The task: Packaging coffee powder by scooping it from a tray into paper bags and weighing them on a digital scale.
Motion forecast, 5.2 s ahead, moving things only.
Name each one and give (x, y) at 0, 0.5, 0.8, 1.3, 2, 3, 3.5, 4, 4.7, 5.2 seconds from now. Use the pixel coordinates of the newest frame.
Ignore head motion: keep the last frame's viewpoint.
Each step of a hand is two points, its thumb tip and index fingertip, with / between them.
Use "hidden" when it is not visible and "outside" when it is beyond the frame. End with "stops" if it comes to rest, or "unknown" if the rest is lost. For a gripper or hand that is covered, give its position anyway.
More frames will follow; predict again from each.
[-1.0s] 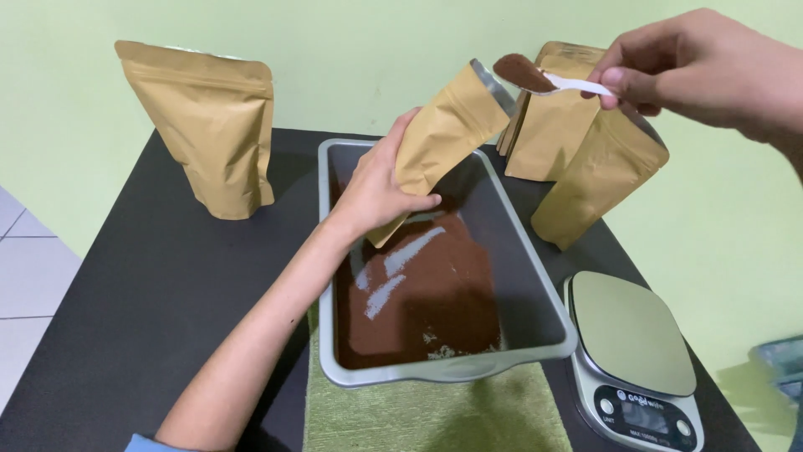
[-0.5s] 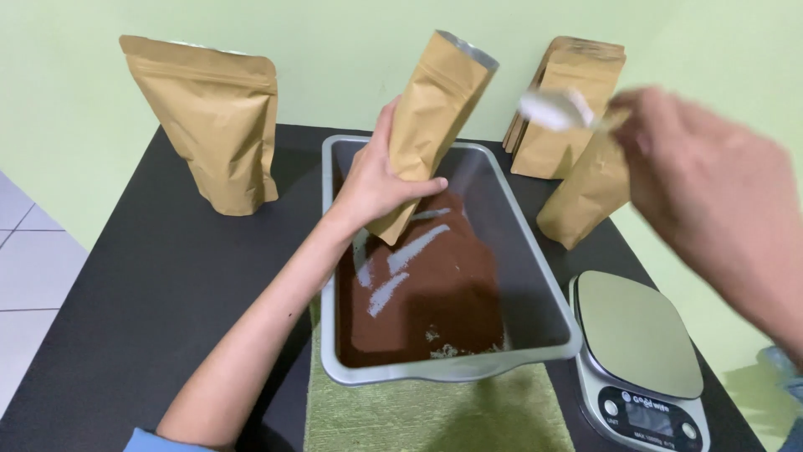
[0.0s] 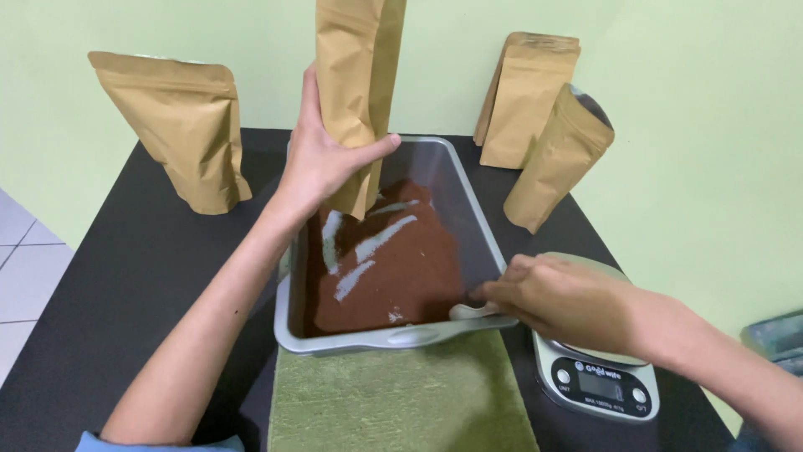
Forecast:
open kraft paper pouch: (356, 88) (502, 198) (489, 316) (488, 381) (711, 259) (661, 239) (661, 239) (661, 239) (643, 124) (399, 137)
white plastic spoon: (477, 310) (489, 309) (496, 309) (508, 308) stops
left hand: (399, 137)/(335, 59) (538, 333)/(430, 161) (496, 446)/(398, 262) outside/(419, 353) (649, 265)/(619, 270) unknown
right hand: (513, 303)/(493, 307) (494, 283)/(546, 306) (554, 355)/(543, 352) (539, 391)/(529, 376) (727, 294)/(724, 311) (493, 400)/(485, 411) unknown

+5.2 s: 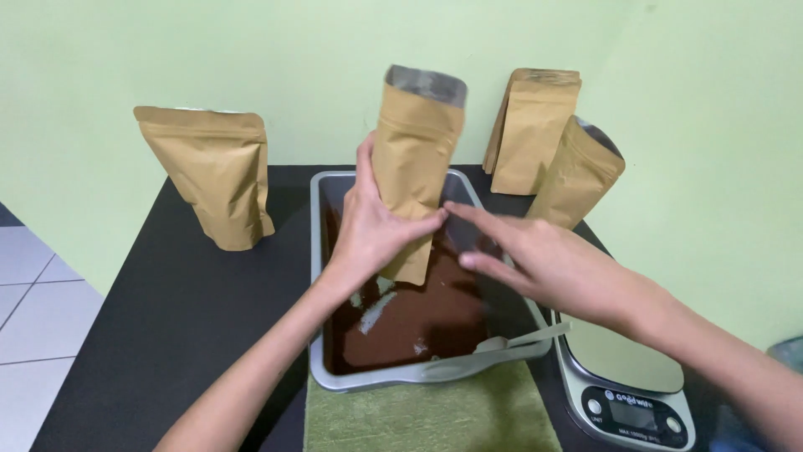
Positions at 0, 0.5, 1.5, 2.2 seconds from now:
open kraft paper pouch: (414, 169) (400, 170) (436, 205) (419, 189)
white plastic spoon: (521, 339) (494, 339) hidden (481, 148)
left hand: (446, 218)/(381, 136) (428, 211)/(368, 133) (426, 252)/(423, 162) (424, 235)/(395, 158)
right hand: (467, 266)/(460, 233) (516, 332)/(518, 330) (466, 186)/(482, 189) (498, 136)/(489, 139)

